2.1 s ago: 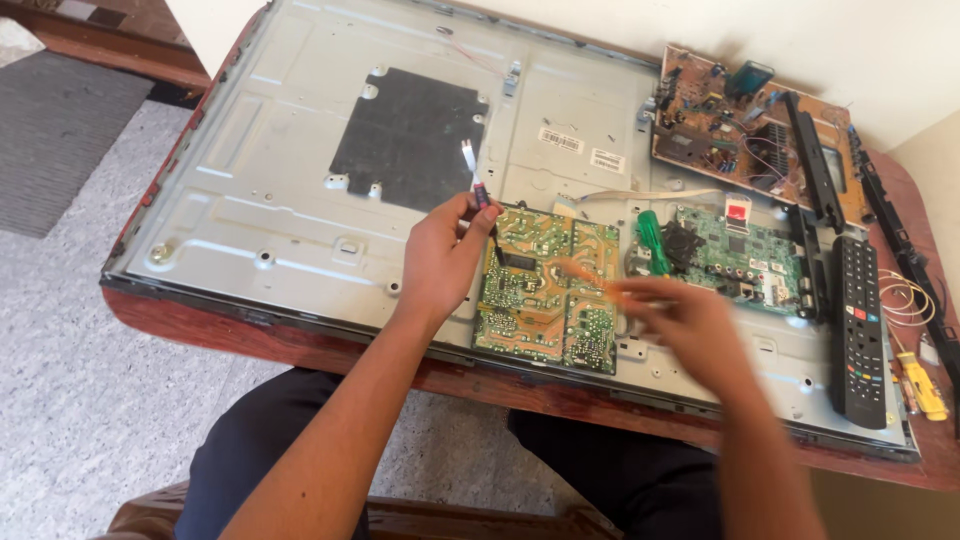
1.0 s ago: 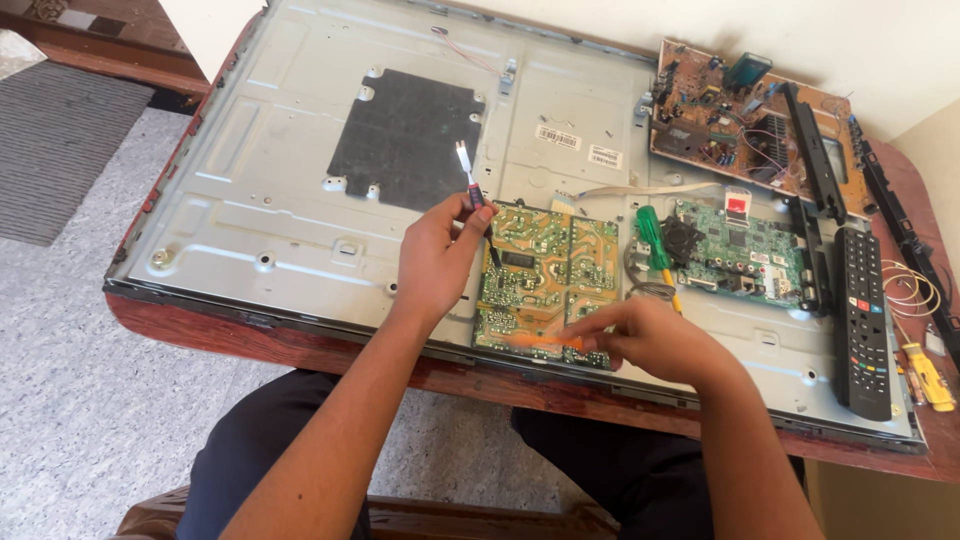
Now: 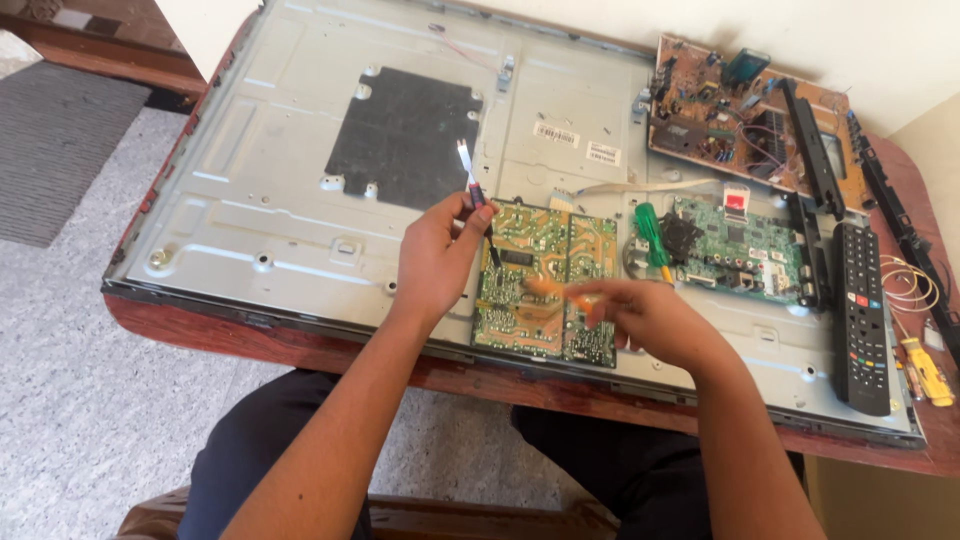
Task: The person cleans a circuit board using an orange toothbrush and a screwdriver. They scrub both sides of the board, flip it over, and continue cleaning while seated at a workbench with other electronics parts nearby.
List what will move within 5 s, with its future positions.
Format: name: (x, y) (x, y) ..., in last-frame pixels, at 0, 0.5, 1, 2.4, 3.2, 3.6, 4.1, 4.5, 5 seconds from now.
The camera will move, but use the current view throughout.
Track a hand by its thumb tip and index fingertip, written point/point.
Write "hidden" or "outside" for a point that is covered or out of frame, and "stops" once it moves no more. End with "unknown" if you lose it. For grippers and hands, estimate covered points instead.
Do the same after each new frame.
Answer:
orange toothbrush: (585, 305) (564, 329) (561, 360) (585, 305) (582, 373) (600, 380) (583, 296) (576, 300) (598, 371)
right hand: (617, 333)/(575, 322) (596, 338)/(546, 321) (604, 349)/(551, 335) (606, 325)/(562, 302) (615, 363)/(565, 357) (630, 369)/(581, 366) (602, 320)/(563, 309) (590, 323)/(545, 300) (626, 353)/(580, 344)

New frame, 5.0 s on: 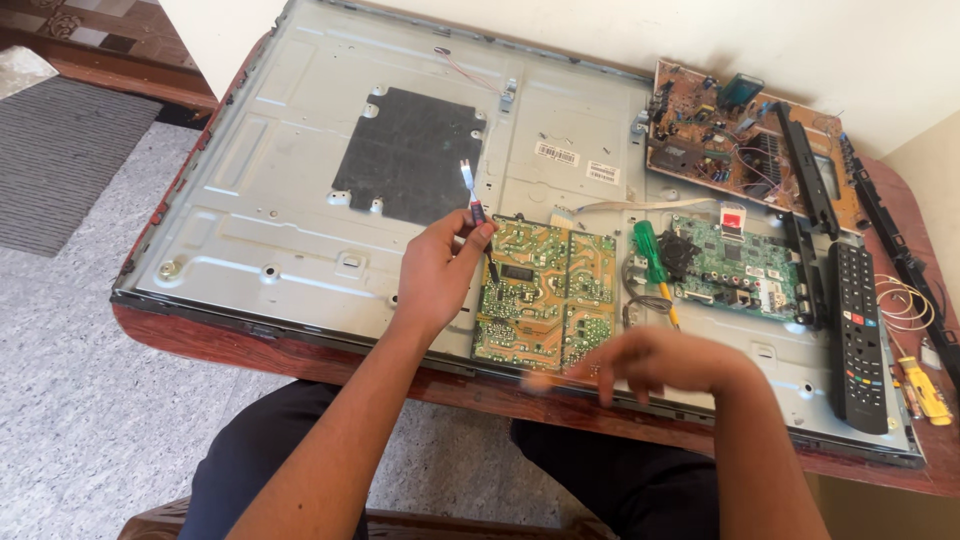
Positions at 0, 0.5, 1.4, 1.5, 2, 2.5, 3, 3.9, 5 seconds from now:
orange toothbrush: (597, 381) (563, 363) (719, 339) (716, 338) (728, 351) stops
small screwdriver with dark red handle: (477, 213) (477, 213) (501, 232) (503, 234) (531, 263) (547, 271) (521, 273) (524, 275) (526, 279)
left hand: (488, 226)/(489, 227) (488, 225)/(491, 227) (509, 248)/(505, 236) (512, 251)/(509, 239) (537, 284)/(538, 262) (507, 335)/(475, 263) (506, 349)/(484, 255) stops
right hand: (624, 365)/(578, 355) (597, 362)/(543, 348) (718, 344)/(716, 326) (716, 337)/(712, 317) (530, 293)/(535, 276) (530, 295)/(529, 272) (520, 292)/(520, 278) stops

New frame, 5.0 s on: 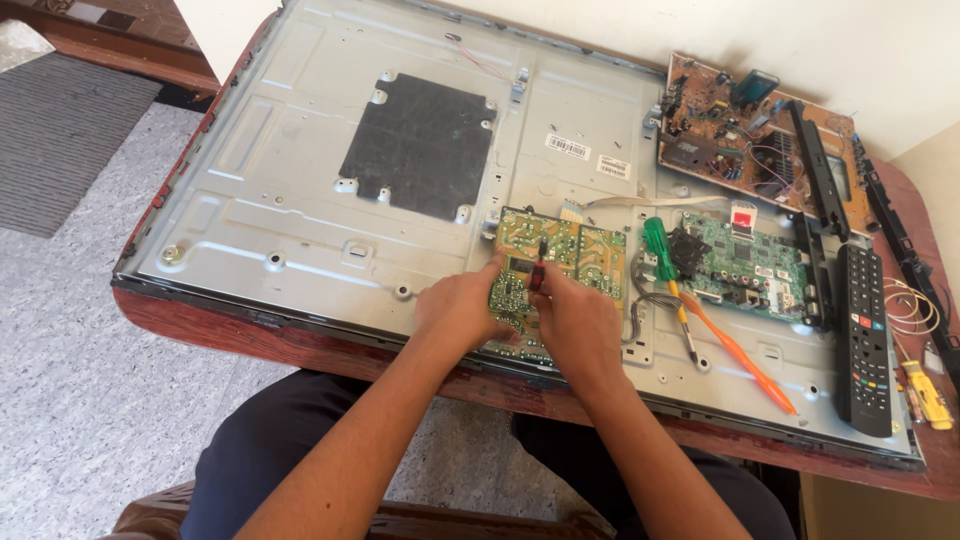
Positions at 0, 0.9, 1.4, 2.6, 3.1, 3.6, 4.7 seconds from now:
small screwdriver with dark red handle: (537, 276) (512, 278) (519, 275) (523, 275) (519, 271) (505, 269) (529, 272)
right hand: (531, 290)/(534, 277) (521, 293)/(521, 280) (519, 288)/(519, 276) (516, 290)/(521, 279) (517, 291)/(519, 277) (511, 288)/(511, 275) (522, 288)/(523, 274)

